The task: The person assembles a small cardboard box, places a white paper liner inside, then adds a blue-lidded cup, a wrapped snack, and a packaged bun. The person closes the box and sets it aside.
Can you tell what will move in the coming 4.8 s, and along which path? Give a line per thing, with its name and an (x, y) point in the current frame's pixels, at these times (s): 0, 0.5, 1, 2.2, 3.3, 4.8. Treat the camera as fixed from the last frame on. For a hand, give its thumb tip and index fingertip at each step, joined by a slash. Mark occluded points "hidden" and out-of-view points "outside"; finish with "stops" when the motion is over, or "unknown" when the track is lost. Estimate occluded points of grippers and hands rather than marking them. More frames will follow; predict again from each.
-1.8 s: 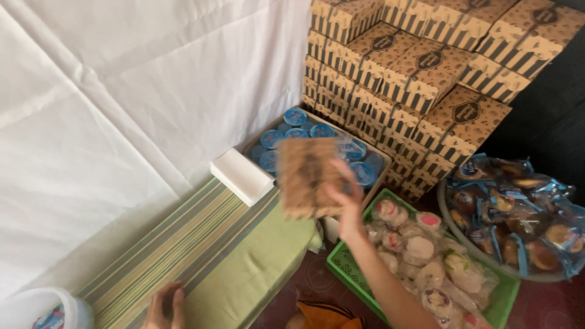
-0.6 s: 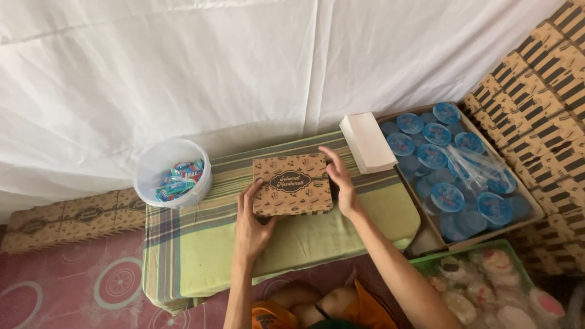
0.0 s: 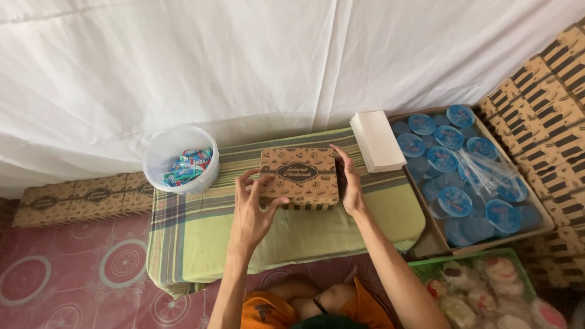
patterned brown cardboard box: (299, 178) (302, 183) (299, 165) (310, 180) (313, 144) (308, 181)
left hand: (292, 202)/(275, 176) (285, 186)/(272, 166) (276, 119)/(250, 104) (259, 192)/(259, 167) (228, 172)/(236, 164) (246, 170)/(252, 169)
right hand: (349, 155)/(330, 139) (349, 156)/(330, 146) (323, 168)/(330, 141) (341, 150)/(347, 142) (313, 172)/(305, 171) (333, 151)/(340, 150)

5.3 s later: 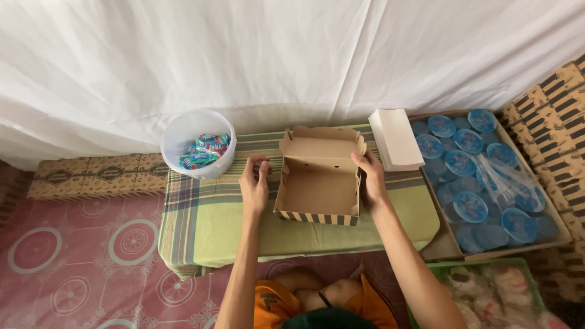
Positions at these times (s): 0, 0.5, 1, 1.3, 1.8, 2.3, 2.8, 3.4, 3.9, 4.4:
patterned brown cardboard box: (319, 177) (346, 175) (347, 177) (345, 177) (321, 177) (322, 178) (315, 164) (324, 157) (371, 109) (360, 135)
left hand: (263, 163)/(269, 162) (262, 164)/(268, 163) (262, 165)/(266, 164) (263, 164)/(268, 163) (308, 170)/(307, 163) (294, 168)/(298, 161) (248, 171)/(252, 166) (242, 172)/(247, 171) stops
right hand: (350, 155)/(351, 148) (403, 160)/(407, 163) (397, 183)/(406, 170) (396, 163)/(398, 164) (355, 157)/(353, 159) (357, 156)/(356, 161) (324, 195)/(319, 195) (324, 190)/(320, 188) (399, 135)/(413, 137) (414, 138)/(411, 143)

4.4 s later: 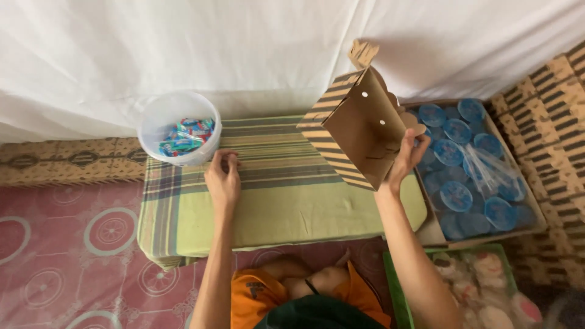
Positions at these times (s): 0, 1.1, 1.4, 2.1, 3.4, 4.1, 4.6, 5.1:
patterned brown cardboard box: (358, 123) (303, 168) (304, 170) (311, 169) stops
white paper liner: (392, 127) (392, 127) (392, 127) (392, 127) (396, 128) (401, 143) (353, 146) (313, 173)
left hand: (233, 156)/(239, 156) (237, 155)/(243, 155) (253, 159)/(259, 162) (273, 165)/(270, 157) (272, 164)/(267, 157) (269, 166)/(265, 161) (315, 183)/(311, 176) (319, 182)/(304, 192)
right hand: (414, 128)/(410, 133) (340, 150)/(336, 149) (332, 160)/(335, 148) (392, 164)/(393, 143) (392, 150)/(397, 159) (424, 156)/(423, 153) (389, 161)/(397, 155) (327, 193)/(345, 174)

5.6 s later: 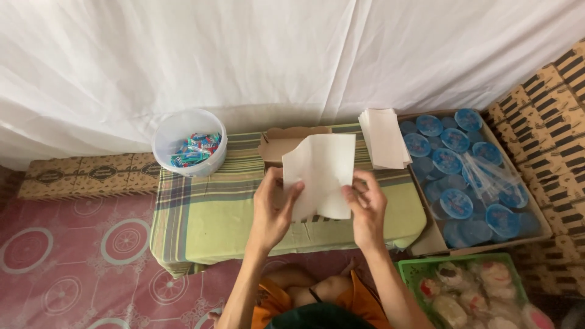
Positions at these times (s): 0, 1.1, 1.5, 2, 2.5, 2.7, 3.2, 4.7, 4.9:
white paper liner: (320, 175) (302, 180) (299, 184) (298, 187) (298, 189) (299, 189) (301, 192) stops
left hand: (309, 188)/(299, 187) (321, 204)/(316, 196) (327, 210)/(313, 208) (323, 210)/(308, 207) (322, 208)/(308, 217) (308, 205)/(300, 211) (272, 173)/(267, 162) (275, 183)/(283, 171) (274, 182)/(283, 170)
right hand: (340, 187)/(341, 177) (308, 173)/(291, 159) (304, 179)/(283, 167) (303, 181)/(286, 178) (297, 183)/(283, 176) (296, 177)/(287, 171) (297, 174)/(283, 164) (328, 176)/(337, 171) (327, 183)/(337, 173)

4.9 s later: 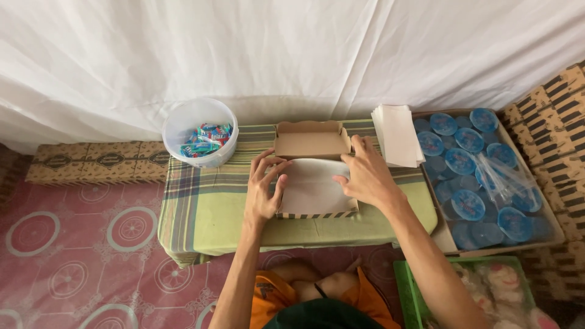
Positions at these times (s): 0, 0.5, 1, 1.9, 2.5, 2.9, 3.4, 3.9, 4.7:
left hand: (286, 176)/(294, 164) (286, 175)/(293, 165) (284, 176)/(293, 165) (280, 175)/(293, 162) (272, 173)/(284, 174) (271, 170)/(277, 181) (274, 170)/(277, 180) (274, 171)/(278, 180) (282, 171)/(280, 165)
right hand: (338, 179)/(347, 170) (340, 168)/(346, 166) (340, 167)/(344, 164) (304, 195)/(306, 187) (306, 192)/(306, 181) (300, 199)/(306, 194) (293, 201)/(305, 196) (298, 187)/(305, 176) (291, 199)/(301, 198)

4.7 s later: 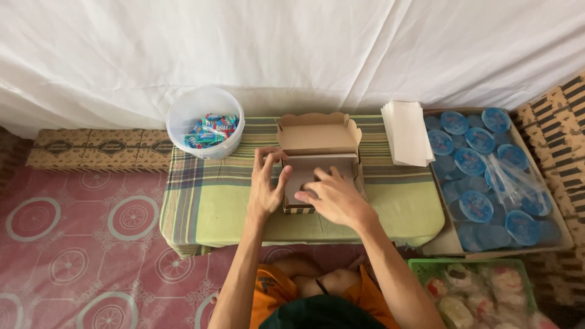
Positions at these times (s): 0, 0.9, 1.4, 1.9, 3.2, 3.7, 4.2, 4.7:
blue-lidded clear plastic cup: (476, 207) (476, 207) (476, 207) (476, 207) (490, 198) (416, 192) (398, 178) (327, 167)
left hand: (290, 166)/(288, 159) (291, 167)/(289, 151) (290, 166)/(289, 152) (287, 164)/(288, 151) (280, 156)/(267, 138) (279, 158)/(267, 141) (284, 158)/(278, 146) (279, 163)/(264, 139)
right hand: (298, 195)/(307, 194) (293, 203)/(313, 204) (298, 196)/(316, 202) (325, 183)/(326, 183) (470, 192)/(525, 191) (428, 184)/(419, 168) (417, 167)/(393, 160) (302, 169)/(324, 154)

